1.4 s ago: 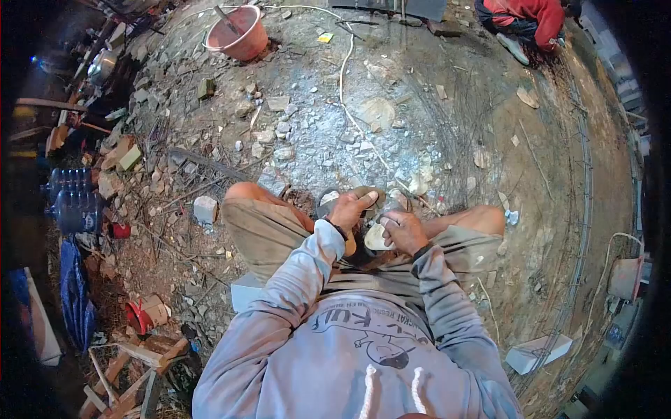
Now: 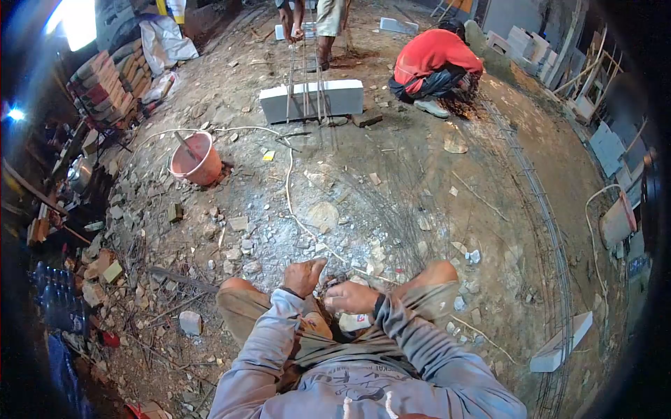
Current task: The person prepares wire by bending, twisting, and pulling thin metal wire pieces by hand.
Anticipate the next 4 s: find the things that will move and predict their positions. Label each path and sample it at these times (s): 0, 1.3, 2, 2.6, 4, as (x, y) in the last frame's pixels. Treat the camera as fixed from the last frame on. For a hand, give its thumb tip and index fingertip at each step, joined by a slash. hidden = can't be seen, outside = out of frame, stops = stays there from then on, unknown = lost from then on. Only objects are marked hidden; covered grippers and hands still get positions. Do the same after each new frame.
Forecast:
thin metal tie wire: (326, 283) (317, 278) (329, 278) (326, 285) (283, 312)
left hand: (323, 260)/(316, 267) (285, 249)/(289, 262) (288, 250)/(286, 260) (277, 249)/(280, 259) (195, 236)/(207, 249)
right hand: (328, 301)/(330, 302) (341, 297)/(347, 297) (367, 298)/(369, 299) (378, 310)/(374, 314) (399, 358)/(392, 355)

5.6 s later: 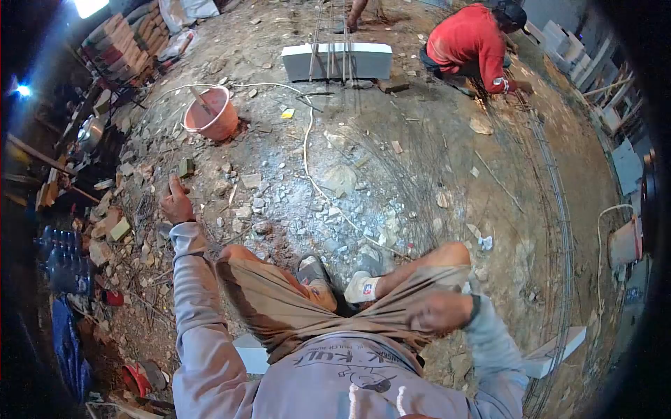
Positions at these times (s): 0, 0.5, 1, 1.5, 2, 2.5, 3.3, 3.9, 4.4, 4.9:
thin metal tie wire: (294, 259) (279, 280) (265, 282) (281, 280) (283, 305) (170, 260) hidden hidden hidden hidden
thin metal tie wire: hidden hidden hidden hidden hidden hidden hidden hidden (332, 211) (329, 195)
left hand: (173, 176)/(183, 186) (150, 191)/(159, 200) (141, 201)/(141, 204) (146, 211)/(140, 211) (148, 222)/(150, 219) (151, 238)/(155, 236) (146, 185)/(155, 192) (301, 220)/(299, 224) (330, 211)/(326, 227) (323, 192)/(328, 195)
right hand: (418, 320)/(411, 315) (434, 352)/(422, 349) (458, 334)/(450, 330) (474, 320)/(467, 317) (496, 355)/(486, 344) (467, 345)/(464, 340) (501, 281)/(500, 282) (474, 237)/(476, 230) (341, 195)/(339, 191) (337, 198)/(335, 197)

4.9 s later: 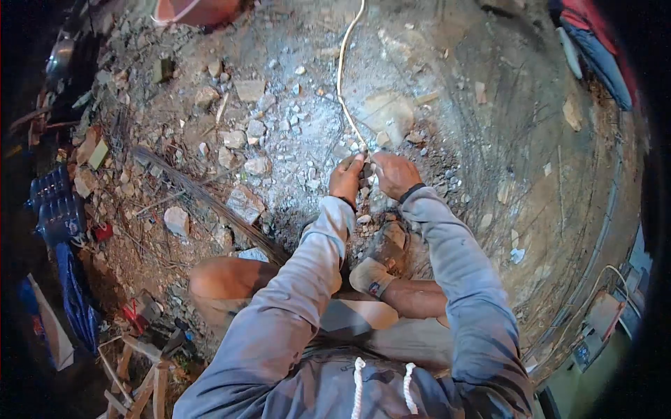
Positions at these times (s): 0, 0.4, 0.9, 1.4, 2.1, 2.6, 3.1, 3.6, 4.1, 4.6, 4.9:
thin metal tie wire: (368, 159) (358, 265) (349, 297) (345, 308) (342, 330) (459, 370) (447, 403) (402, 390) (381, 382) (374, 395) (362, 347)
left hand: (359, 155)/(366, 157) (312, 227)/(323, 227) (310, 278)/(317, 274) (314, 278)/(318, 274) (293, 303)/(282, 287) (431, 353)/(417, 329) outside/(453, 399) (428, 377)/(396, 357) (401, 360)/(374, 341) (382, 356)/(361, 333) (368, 341)/(352, 326)
right hand: (380, 171)/(377, 165) (397, 294)/(391, 290) (381, 315)/(381, 304) (370, 331)/(371, 322) (387, 354)/(383, 345) (479, 398)/(482, 391) (413, 404)/(419, 395) (366, 416)/(369, 406) (362, 414)/(363, 403) outside (357, 366)/(359, 354)

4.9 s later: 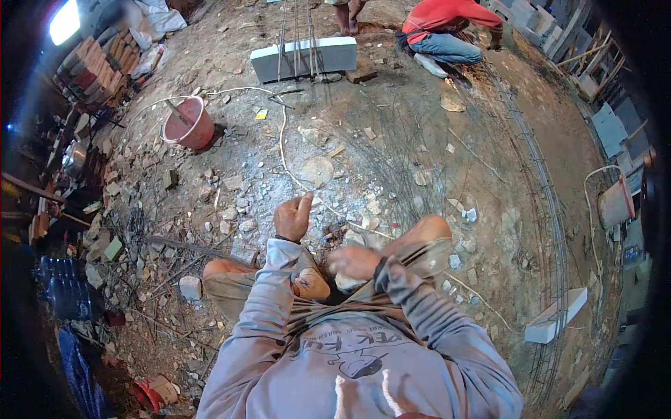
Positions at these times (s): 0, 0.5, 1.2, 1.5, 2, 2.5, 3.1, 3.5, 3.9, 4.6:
thin metal tie wire: (320, 228) (315, 232) (306, 210) (288, 238) (276, 240) (253, 238) (253, 218) (243, 250) (247, 236) (227, 254)
left hand: (308, 195)/(305, 210) (300, 193)/(297, 210) (268, 196)/(268, 197) (262, 197)/(262, 196) (235, 196)/(235, 195) (218, 194)/(215, 195) (200, 198)/(203, 200) (187, 190)/(187, 191) (174, 191)/(174, 190) (154, 185)/(153, 184)
right hand: (333, 265)/(332, 259) (331, 287)/(327, 282) (344, 228)/(347, 223) (323, 288)/(324, 290) (327, 283)/(327, 281) (303, 288)/(306, 277) (311, 240)/(313, 244) (312, 312)/(310, 306) (331, 273)/(337, 270) (344, 327)/(332, 324)

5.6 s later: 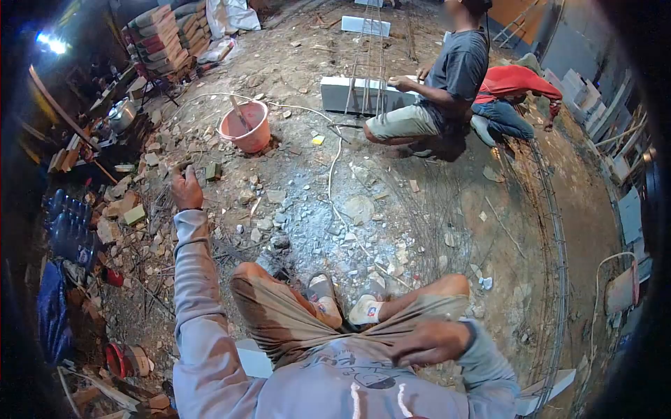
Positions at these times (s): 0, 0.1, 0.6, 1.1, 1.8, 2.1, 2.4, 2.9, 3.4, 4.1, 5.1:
thin metal tie wire: (288, 267) (309, 251) (294, 261) (292, 255) (280, 263) (268, 271) (279, 244) (294, 254) (308, 267) (318, 269) hidden
left hand: (189, 166)/(185, 165) (190, 168)/(186, 167) (180, 165)/(179, 163) (168, 172)/(167, 171) (172, 183)/(170, 184) (163, 193)/(161, 194) (167, 200)/(164, 200) (154, 215)/(148, 217) (153, 227)/(156, 220) (158, 231)/(163, 229) (156, 239)/(162, 248)
right hand: (406, 360)/(400, 356) (433, 320)/(425, 316) (421, 342)/(408, 338) (429, 341)/(423, 335) (447, 319)/(441, 316) (417, 324)/(414, 324) (444, 258)/(447, 257) (457, 278)/(450, 273) (471, 299)/(460, 298) (476, 308)/(468, 309) (446, 318)/(445, 317)

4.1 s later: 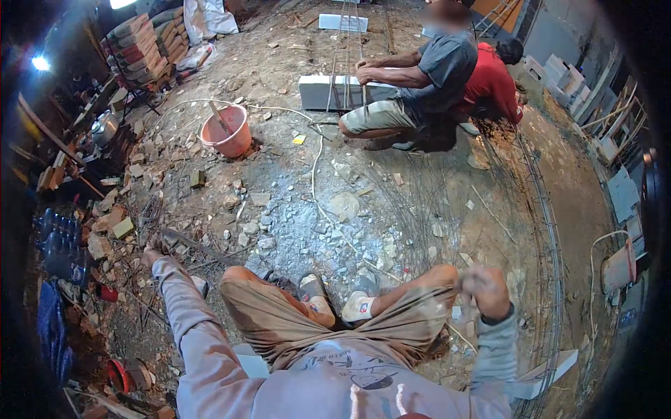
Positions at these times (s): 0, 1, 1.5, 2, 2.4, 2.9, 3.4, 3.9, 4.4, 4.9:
thin metal tie wire: hidden hidden hidden hidden hidden hidden hidden (342, 244) (345, 216) (366, 212)
left hand: (146, 243)/(151, 240) (144, 251)/(151, 260) (145, 260)/(153, 262) (307, 113)/(305, 101) (308, 311)/(301, 307) (316, 273)/(310, 272) (331, 256)/(332, 250) (340, 251)/(338, 251) (346, 217)/(345, 210) (325, 207)/(323, 207)
right hand: (465, 300)/(456, 301) (438, 310)/(437, 308) (501, 313)/(491, 317) (486, 301)/(482, 302) (463, 309)/(466, 311) (421, 239)/(423, 236) (373, 237)/(369, 233) (345, 239)/(346, 240) (344, 231)/(343, 226) (407, 220)/(408, 215)

